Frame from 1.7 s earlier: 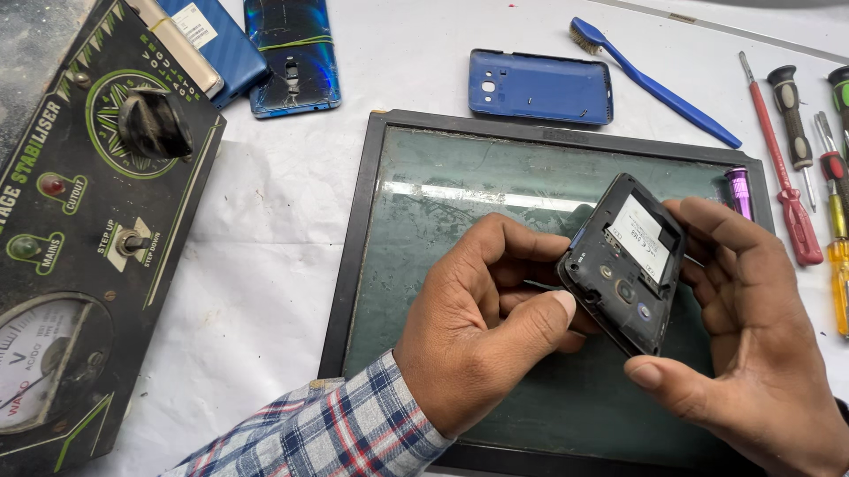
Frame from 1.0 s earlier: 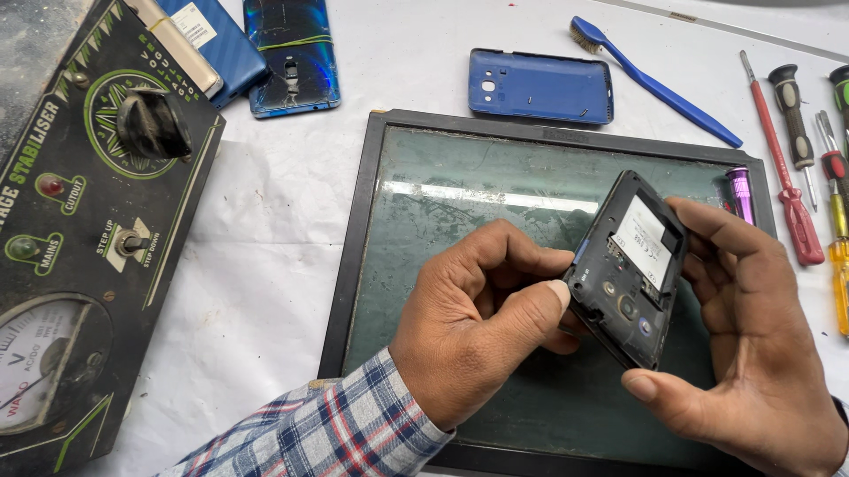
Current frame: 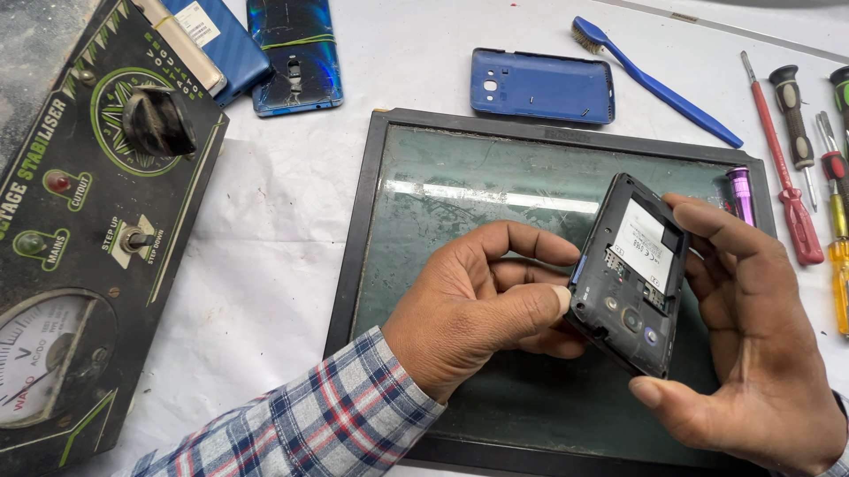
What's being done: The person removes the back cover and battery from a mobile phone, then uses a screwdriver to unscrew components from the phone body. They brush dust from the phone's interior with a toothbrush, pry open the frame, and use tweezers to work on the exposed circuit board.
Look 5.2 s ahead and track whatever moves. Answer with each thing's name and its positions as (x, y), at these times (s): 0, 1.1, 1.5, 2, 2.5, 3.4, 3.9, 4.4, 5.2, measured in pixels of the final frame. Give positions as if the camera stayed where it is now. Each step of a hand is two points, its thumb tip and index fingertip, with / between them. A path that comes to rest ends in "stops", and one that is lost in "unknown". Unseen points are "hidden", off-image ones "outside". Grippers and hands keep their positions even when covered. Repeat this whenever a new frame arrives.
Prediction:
phone body with green circuit board: (626, 273) (616, 270) (605, 278) (598, 284) (587, 289) (592, 272) (574, 267) (589, 290) (586, 296)
black plastic phone midframe: (630, 273) (619, 270) (606, 278) (606, 282) (622, 274) (717, 220) (769, 181) (722, 169) (627, 184)
left hand: (558, 292)/(566, 258) (594, 347)/(576, 232) (586, 357)/(578, 242) (575, 366)/(573, 262) (570, 352)/(562, 248) (575, 371)/(537, 237) (542, 354)/(506, 231) (520, 355)/(507, 263) (516, 349)/(502, 266)
right hand: (638, 382)/(693, 210) (624, 376)/(691, 210) (618, 387)/(662, 225) (628, 379)/(658, 225) (629, 364)/(658, 231) (846, 294)/(809, 228) outside outside/(833, 184) (710, 195)/(708, 175)

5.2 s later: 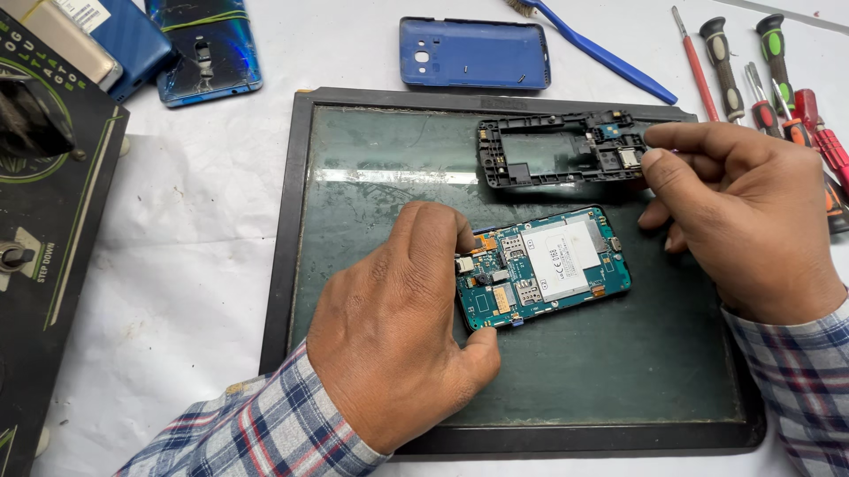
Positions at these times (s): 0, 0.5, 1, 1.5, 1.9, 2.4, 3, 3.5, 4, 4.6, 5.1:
phone body with green circuit board: (541, 268) (540, 268) (540, 275) (538, 294) (528, 300) (525, 298) (519, 296) (521, 294) (527, 291) (516, 295) (510, 297)
black plastic phone midframe: (568, 150) (549, 158) stops
left hand: (477, 327)/(456, 246) (481, 331)/(457, 244) (474, 341)/(458, 254) (461, 347)/(458, 261) (453, 351)/(443, 263) (465, 353)/(434, 260) (455, 350)/(427, 258) (458, 342)/(429, 256) (471, 335)/(443, 252) (457, 338)/(429, 249) (447, 342)/(424, 246)
right hand: (655, 156)/(652, 137) (649, 166)/(642, 152) (623, 226)/(620, 206) (617, 242)/(611, 232) (603, 246)/(600, 236) (802, 123)/(777, 158) outside (763, 124)/(763, 114) (712, 100)/(718, 89) (824, 144)/(833, 144) (826, 168)/(838, 166)

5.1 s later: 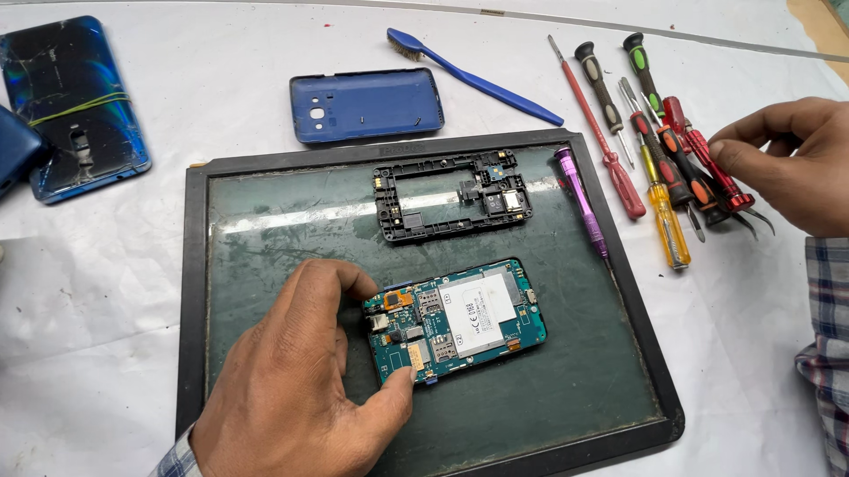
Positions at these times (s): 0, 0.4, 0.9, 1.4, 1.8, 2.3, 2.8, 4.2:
phone body with green circuit board: (455, 322) (455, 323) (465, 320) (466, 322) (448, 323) (448, 317) (448, 317) (436, 352)
curved metal tweezers: (724, 193) (719, 189) (713, 184) (682, 205) (620, 237) (587, 274) (570, 340) (632, 310)
red metal precision screwdriver: (712, 166) (712, 166) (708, 151) (696, 149) (696, 149) (696, 149) (696, 149) hidden
left hand: (400, 380)/(365, 285) (403, 377)/(365, 285) (419, 380)/(378, 278) (426, 390)/(393, 277) (398, 389)/(366, 292) (427, 351)/(406, 301) (478, 382)/(477, 348) (444, 415)/(418, 281)
right hand: (720, 151)/(729, 147) (701, 177)/(707, 163) (704, 157)/(718, 150) (709, 162)/(677, 173) (630, 229)/(597, 213) (643, 260)/(596, 248) (561, 357)/(524, 318) (573, 324)/(580, 297)

